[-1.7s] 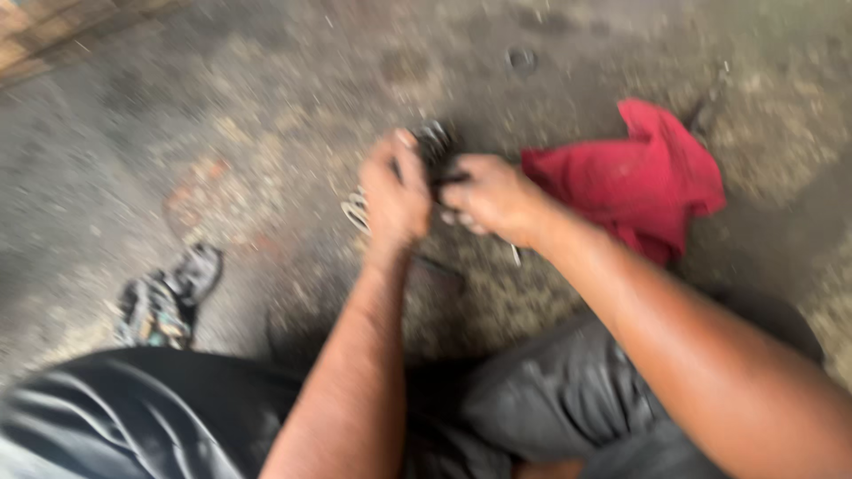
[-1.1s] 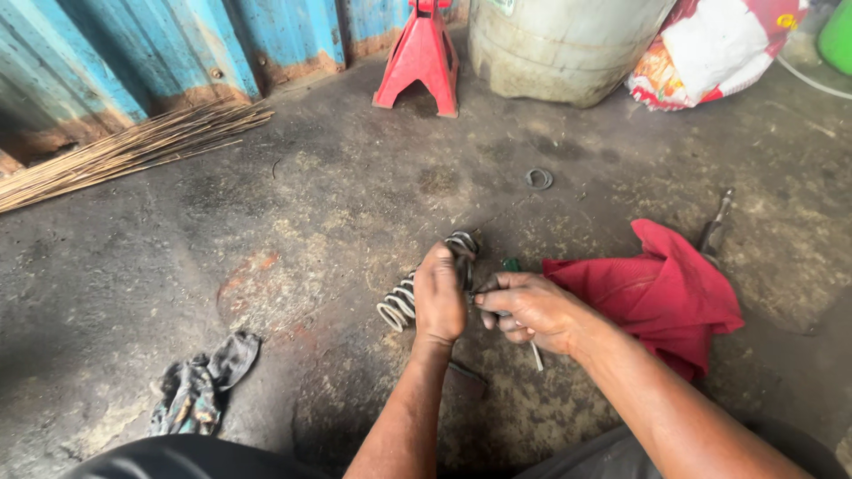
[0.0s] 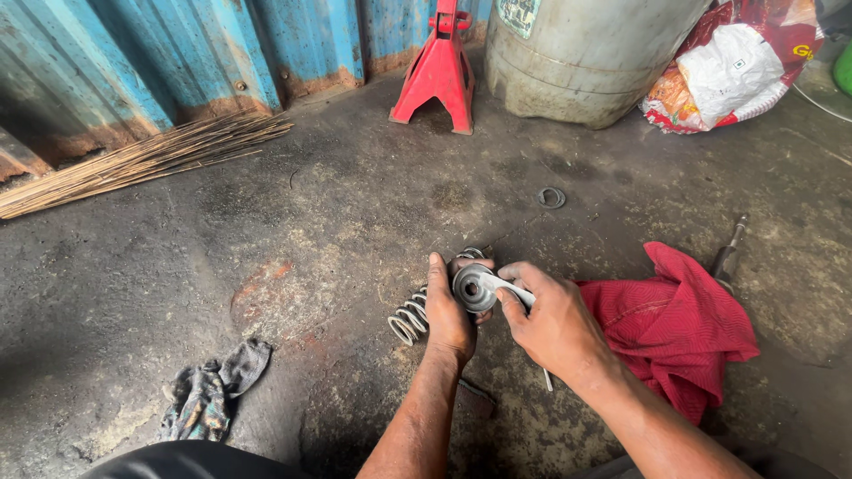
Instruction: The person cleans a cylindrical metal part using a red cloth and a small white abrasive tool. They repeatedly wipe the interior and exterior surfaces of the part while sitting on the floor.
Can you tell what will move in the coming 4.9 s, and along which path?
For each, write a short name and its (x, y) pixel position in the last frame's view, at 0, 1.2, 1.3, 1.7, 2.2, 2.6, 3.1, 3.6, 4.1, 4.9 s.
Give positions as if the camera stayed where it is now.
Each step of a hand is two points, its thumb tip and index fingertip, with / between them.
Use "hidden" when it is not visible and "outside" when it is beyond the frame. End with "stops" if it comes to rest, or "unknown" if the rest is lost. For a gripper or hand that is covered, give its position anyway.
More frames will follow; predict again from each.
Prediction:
round metal cup part: (474, 287) (485, 283) (483, 280) (488, 295) (486, 292) (465, 274) (515, 257) (514, 260) (504, 249) (505, 257)
small white abrasive stick: (510, 289) (510, 286) (509, 286) (534, 262) (523, 265) (514, 268) (540, 253) (554, 252) (569, 252) (545, 265)
left hand: (429, 255)/(485, 267) (448, 251)/(492, 268) (442, 252)/(489, 266) (440, 237)/(477, 266) (458, 235)/(479, 283) (417, 237)/(460, 257) (485, 251)/(506, 235) (495, 267)/(507, 237) (499, 272)/(493, 222) (505, 280)/(500, 231)
right hand: (499, 293)/(502, 275) (500, 289)/(508, 280) (509, 295)/(516, 295) (503, 284)/(498, 274) (510, 298)/(506, 287) (524, 274)/(511, 276) (539, 257)/(536, 248) (541, 265)/(534, 255) (575, 260)/(564, 261) (529, 265)/(529, 241)

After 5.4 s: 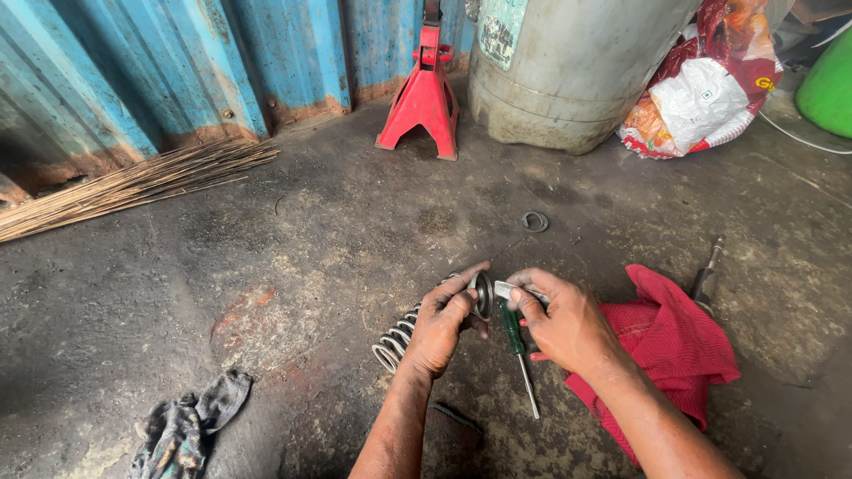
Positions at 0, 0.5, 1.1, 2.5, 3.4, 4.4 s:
round metal cup part: (481, 294) (483, 292) (468, 285) (487, 299) (490, 306) (500, 304)
small white abrasive stick: (514, 291) (504, 292) (496, 287) (508, 313) (524, 303) (524, 287)
left hand: (472, 293)/(488, 269) (480, 303)/(494, 269) (462, 294)/(472, 256) (482, 326)/(490, 271) (468, 280)/(500, 306) (464, 274)/(507, 310)
right hand: (514, 296)/(505, 285) (509, 300)/(507, 288) (499, 295)/(495, 282) (495, 318)/(494, 317) (509, 303)/(506, 286) (503, 289)/(503, 282)

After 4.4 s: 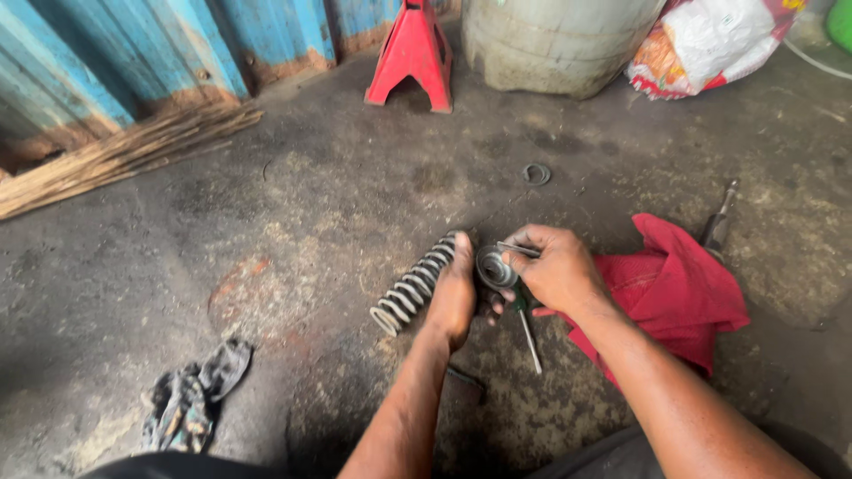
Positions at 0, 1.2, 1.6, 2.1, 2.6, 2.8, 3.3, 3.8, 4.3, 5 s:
round metal cup part: (497, 267) (506, 265) (497, 271) (484, 269) (459, 265) (469, 287) (467, 288) (465, 284) (473, 284) (456, 274)
small white abrasive stick: (520, 249) (526, 241) (506, 247) (495, 258) (511, 236) (502, 263) (502, 268) (496, 276) (495, 285) (535, 257)
left hand: (457, 238)/(504, 273) (473, 255)/(505, 236) (469, 253)/(507, 238) (452, 254)/(482, 243) (425, 245)/(473, 249) (439, 257)/(486, 279) (440, 258)/(482, 278) (440, 257)/(480, 274) (450, 254)/(483, 279) (424, 249)/(471, 253)
right hand: (499, 252)/(499, 244) (524, 238)/(533, 244) (504, 248)/(510, 243) (502, 266)/(503, 257) (505, 249)/(516, 219) (492, 266)/(495, 240) (492, 278)/(500, 260) (486, 278)/(488, 274) (495, 270)/(498, 272) (544, 256)/(549, 245)

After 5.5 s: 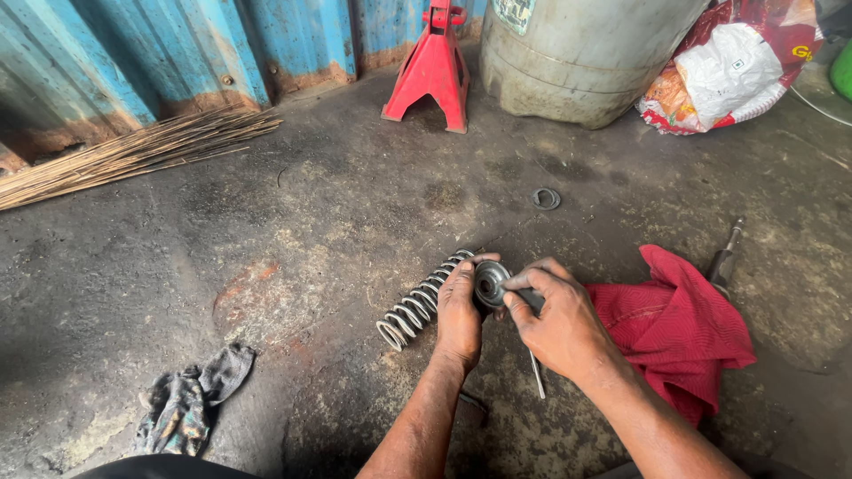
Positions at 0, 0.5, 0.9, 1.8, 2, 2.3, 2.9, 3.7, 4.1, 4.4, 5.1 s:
round metal cup part: (490, 285) (491, 297) (492, 313) (529, 284) (526, 283) (521, 283) (524, 291) (512, 282) (490, 260) (479, 260) (504, 278)
small white abrasive stick: (524, 295) (517, 299) (515, 306) (555, 249) (555, 260) (538, 273) (531, 285) (530, 291) (565, 255) (599, 277) hidden
left hand: (461, 262)/(495, 259) (468, 264)/(502, 281) (481, 272)/(505, 295) (497, 272)/(523, 253) (498, 272)/(523, 253) (502, 275)/(528, 259) (502, 273)/(529, 271) (487, 264)/(518, 258) (462, 253)/(490, 236) (447, 246)/(480, 232) (488, 259)/(518, 257)
right hand: (508, 297)/(510, 288) (500, 300)/(507, 295) (500, 320)/(496, 307) (545, 251)/(550, 244) (550, 263)/(562, 245) (532, 281)/(537, 269) (536, 296)/(535, 283) (535, 284)/(528, 279) (568, 261)/(574, 239) (587, 293)/(593, 292) (540, 277)/(536, 258)

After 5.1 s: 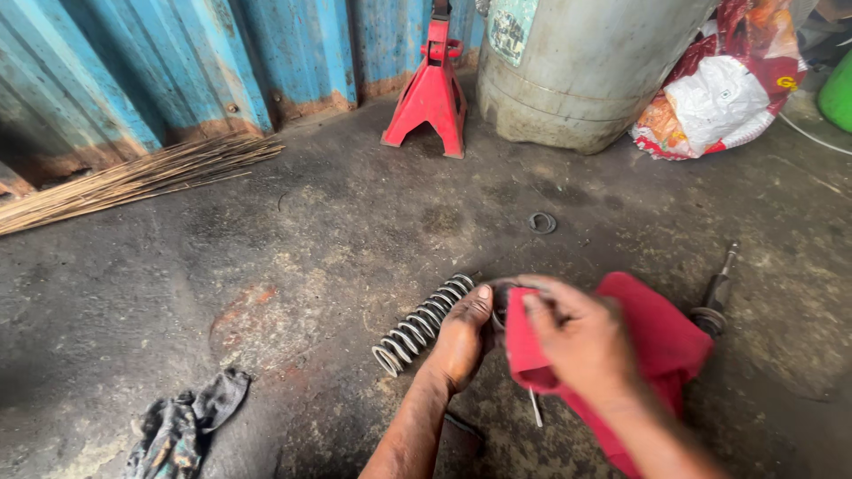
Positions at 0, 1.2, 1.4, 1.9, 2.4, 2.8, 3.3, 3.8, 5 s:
round metal cup part: (499, 306) (491, 293) (495, 294) (505, 297) (510, 313) (508, 300) (502, 304) hidden (474, 284)
small white abrasive stick: hidden hidden hidden (571, 345) (563, 362) (557, 374) hidden hidden (503, 337)
red cloth: (632, 353) (615, 353) (619, 361) (571, 368) (586, 392) (595, 384) (577, 374) (584, 391) (586, 385)
left hand: (483, 287)/(513, 286) (494, 297)/(489, 268) (494, 300)/(493, 269) (479, 288)/(501, 273) (504, 297)/(513, 296) (520, 313)/(510, 279) (487, 288)/(509, 308) (496, 298)/(507, 305) (441, 285)/(491, 279)
right hand: (533, 306)/(530, 287) (495, 335)/(505, 275) (512, 329)/(514, 285) (583, 278)/(594, 269) (522, 296)/(530, 293) (521, 304)/(513, 310) (558, 277)/(562, 267) (509, 330)/(504, 299) (508, 290)/(490, 285)

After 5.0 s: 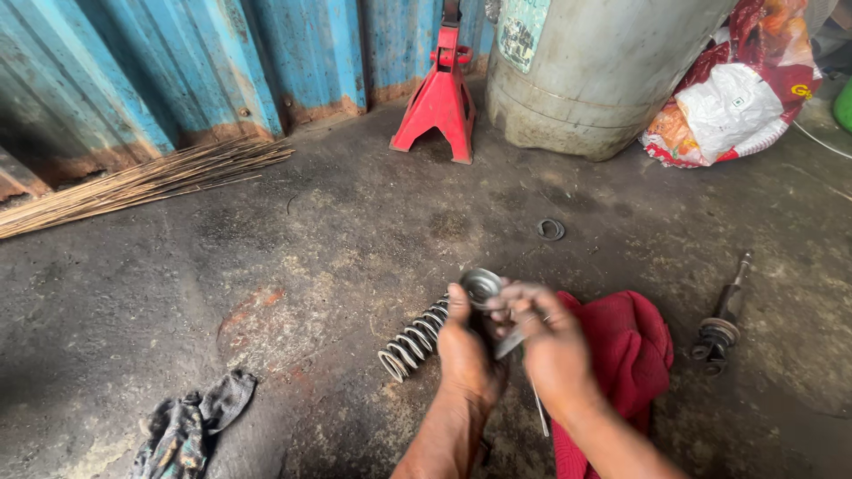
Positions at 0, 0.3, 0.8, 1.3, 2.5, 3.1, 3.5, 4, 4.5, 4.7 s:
round metal cup part: (481, 287) (461, 281) (517, 311) (521, 314) (506, 289) (491, 297) (476, 297) (499, 300) hidden hidden
small white abrasive stick: (510, 341) (504, 356) (543, 299) (550, 313) (543, 310) (602, 321) (620, 289) (637, 280) (500, 344) (527, 321)
red cloth: (614, 359) (614, 359) (614, 359) (614, 359) (614, 359) (614, 359) (614, 359) (622, 388) (534, 408) (528, 417)
left hand: (448, 289)/(498, 283) (441, 279)/(448, 253) (504, 290)/(523, 282) (519, 306)/(526, 283) (509, 319)/(503, 262) (477, 289)/(485, 262) (448, 278)/(480, 267) (484, 289)/(501, 270) (475, 283)/(488, 313) (490, 300)/(494, 308)
right hand: (515, 294)/(498, 289) (498, 371)/(500, 362) (542, 304)/(540, 288) (542, 306)/(543, 293) (549, 320)/(541, 300) (594, 338)/(601, 328) (610, 297)/(619, 277) (607, 298)/(621, 297) (508, 358)/(499, 325) (496, 345)/(504, 343)

